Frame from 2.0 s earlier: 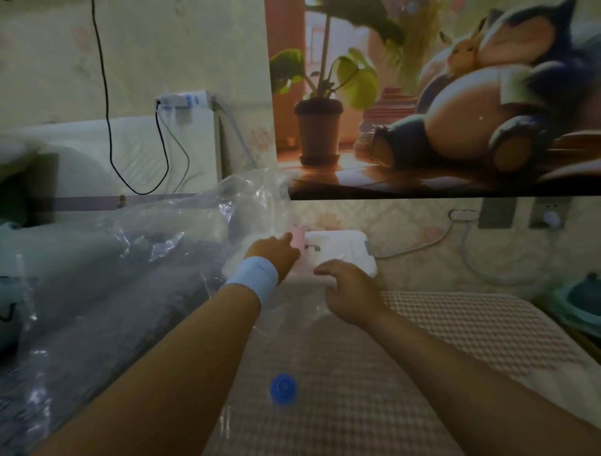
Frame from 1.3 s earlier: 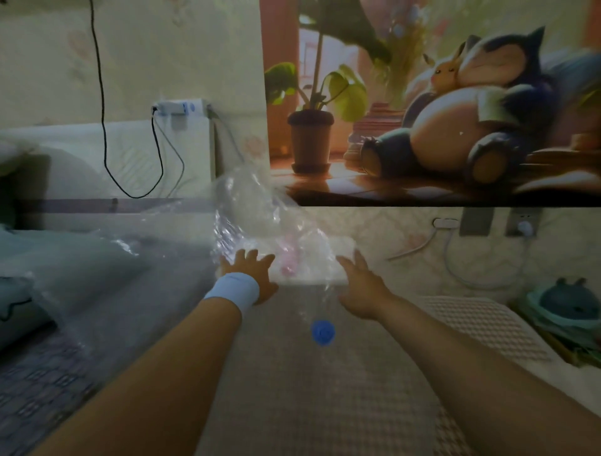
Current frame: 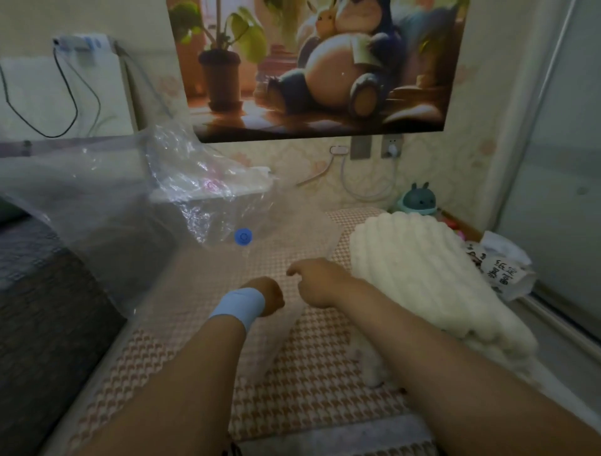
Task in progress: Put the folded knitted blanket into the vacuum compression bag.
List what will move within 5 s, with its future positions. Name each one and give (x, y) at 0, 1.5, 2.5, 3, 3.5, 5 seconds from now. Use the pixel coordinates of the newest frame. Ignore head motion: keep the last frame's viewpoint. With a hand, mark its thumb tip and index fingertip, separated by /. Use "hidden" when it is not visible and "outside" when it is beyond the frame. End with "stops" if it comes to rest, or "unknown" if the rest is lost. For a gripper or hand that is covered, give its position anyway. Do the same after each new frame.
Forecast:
clear vacuum bag with blue valve: (193, 235) (210, 234) (210, 234) (210, 234) (210, 234) (172, 246)
folded cream knitted blanket: (432, 287) (406, 292) (402, 280) (424, 276) (444, 290) (433, 293)
left hand: (282, 300)/(275, 298) (366, 289)/(349, 314) (378, 335)/(365, 260) (348, 304)/(370, 256) (361, 274)/(346, 245) (222, 318)/(240, 311)
right hand: (303, 280)/(288, 268) (439, 345)/(430, 277) (401, 332)/(390, 263) (418, 293)/(407, 273) (357, 268)/(355, 238) (266, 303)/(259, 283)

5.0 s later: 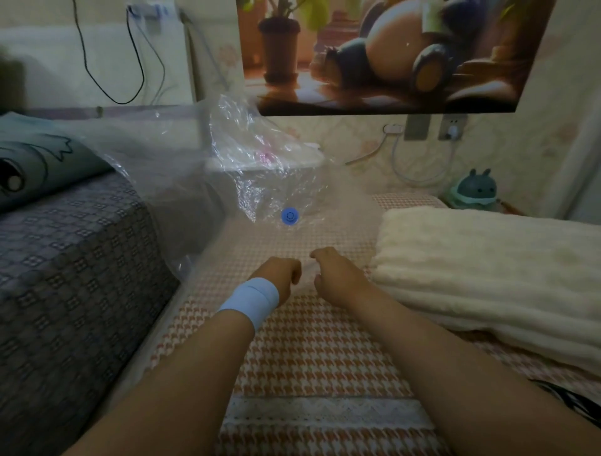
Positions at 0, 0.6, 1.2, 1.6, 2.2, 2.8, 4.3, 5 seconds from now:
clear vacuum bag with blue valve: (239, 207) (240, 199) (242, 206) (251, 211) (256, 216) (243, 221) (257, 219) (257, 224)
folded cream knitted blanket: (498, 277) (498, 277) (498, 277) (523, 282) (523, 260) (485, 274) (490, 278) (473, 271)
left hand: (278, 282)/(295, 278) (284, 257)/(303, 232) (319, 256)/(335, 230) (343, 260)/(353, 241) (349, 260)/(356, 231) (354, 229)/(351, 201) (391, 258)/(387, 235) (399, 279)/(380, 232)
right hand: (319, 273)/(313, 253) (323, 229)/(349, 210) (360, 242)/(357, 199) (382, 312)/(381, 250) (415, 234)/(423, 202) (380, 234)/(372, 226) (387, 244)/(396, 230) (398, 281)/(405, 259)

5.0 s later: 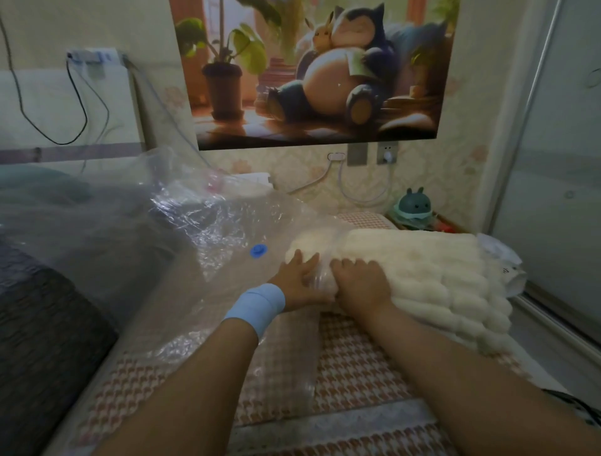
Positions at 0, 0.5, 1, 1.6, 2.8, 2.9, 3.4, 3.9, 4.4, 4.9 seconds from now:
clear vacuum bag with blue valve: (193, 259) (188, 255) (196, 248) (212, 242) (186, 254) (186, 255) (195, 243) (183, 237) (152, 260) (178, 250)
folded cream knitted blanket: (399, 282) (357, 281) (352, 292) (344, 291) (332, 281) (332, 280) (327, 271) (316, 260) (301, 279) (300, 285)
left hand: (333, 296)/(317, 254) (307, 251)/(305, 251) (322, 265)/(322, 254) (338, 236)/(332, 233) (318, 330)/(304, 313) (317, 346)/(299, 312) (280, 355)/(268, 337) (261, 319)/(255, 329) (271, 281)/(266, 294) (307, 240)/(296, 219)
right hand: (337, 298)/(342, 277) (305, 286)/(299, 277) (343, 274)/(350, 247) (357, 255)/(362, 249) (327, 314)/(319, 272) (327, 303)/(321, 270) (325, 301)/(324, 288) (303, 247)/(300, 248) (310, 248)/(304, 241) (319, 258)/(336, 237)

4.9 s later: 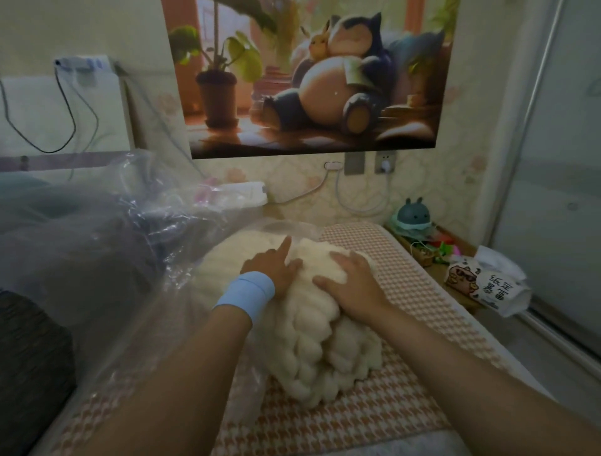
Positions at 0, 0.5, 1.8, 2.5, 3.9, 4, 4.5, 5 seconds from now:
clear vacuum bag with blue valve: (160, 268) (170, 259) (180, 259) (200, 251) (200, 247) (206, 250) (202, 255) (192, 259)
left hand: (300, 256)/(288, 233) (294, 256)/(291, 234) (298, 326)/(294, 260) (329, 260)/(320, 232) (330, 260)/(319, 231) (325, 292)/(314, 242) (290, 300)/(275, 250) (250, 352)/(234, 319)
right hand: (312, 276)/(331, 252) (324, 279)/(326, 261) (325, 262)/(318, 258) (334, 271)/(343, 283) (346, 230)/(338, 230) (369, 237)/(360, 238) (308, 313)/(298, 269) (272, 380)/(264, 325)

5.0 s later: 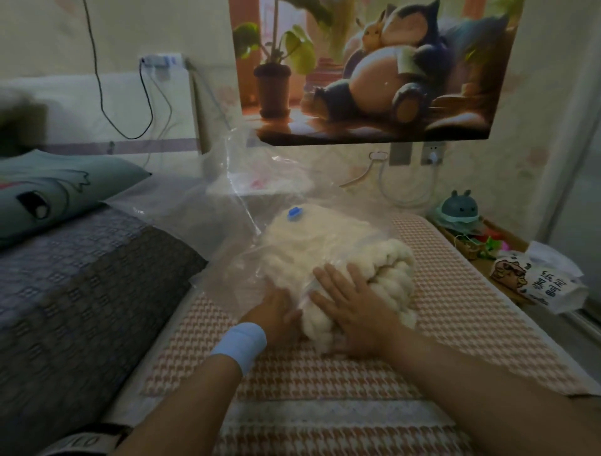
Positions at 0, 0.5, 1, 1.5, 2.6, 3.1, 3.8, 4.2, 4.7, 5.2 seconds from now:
clear vacuum bag with blue valve: (258, 230) (258, 229) (212, 242) (199, 248) (205, 241) (316, 215) (395, 231) (392, 231) (397, 232) (392, 237)
folded cream knitted blanket: (338, 268) (336, 267) (316, 247) (302, 267) (303, 285) (363, 284) (392, 282) (397, 279) (397, 278) (394, 267)
left hand: (306, 313)/(290, 285) (298, 337)/(290, 307) (294, 322)/(290, 325) (292, 245)/(294, 251) (317, 259)/(313, 236) (381, 255)/(375, 228) (336, 268)/(333, 249) (340, 282)/(334, 280) (396, 334)/(419, 313) (396, 306)/(378, 248)
right hand: (324, 337)/(318, 292) (333, 321)/(335, 277) (322, 244)/(321, 227) (346, 238)/(336, 231) (333, 236)/(333, 245) (455, 240)/(447, 236) (384, 309)/(367, 272) (399, 309)/(388, 249) (406, 275)/(411, 243) (378, 321)/(395, 261)

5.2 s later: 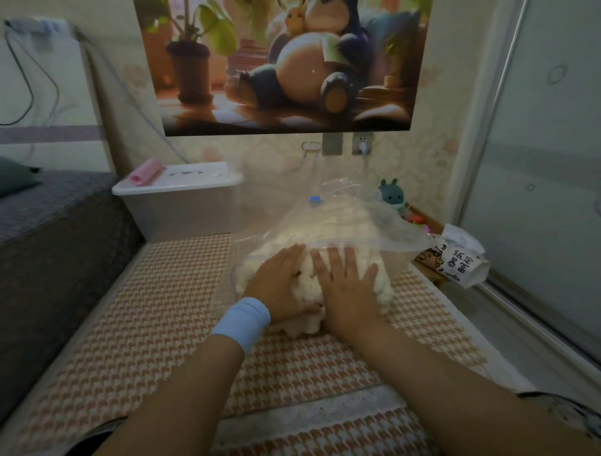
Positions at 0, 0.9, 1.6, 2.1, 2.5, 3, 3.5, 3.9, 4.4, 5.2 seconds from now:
clear vacuum bag with blue valve: (315, 230) (315, 216) (318, 211) (292, 225) (287, 226) (297, 225) (293, 229) (290, 233) (296, 240) (292, 250)
folded cream knitted blanket: (317, 261) (326, 246) (328, 235) (312, 242) (311, 248) (318, 243) (310, 243) (302, 239) (300, 244) (299, 247)
left hand: (320, 302)/(301, 243) (254, 300)/(266, 299) (267, 283)/(270, 282) (225, 332)/(230, 335) (285, 247)/(276, 250) (292, 310)/(292, 306) (285, 319)/(288, 319) (309, 272)/(315, 266) (278, 312)/(276, 276) (242, 309)/(256, 304)
right hand: (305, 318)/(319, 254) (319, 283)/(318, 237) (318, 271)/(313, 229) (315, 271)/(310, 257) (306, 302)/(302, 251) (325, 267)/(319, 234) (321, 282)/(311, 253) (293, 283)/(297, 242) (327, 258)/(314, 222) (306, 313)/(295, 276)

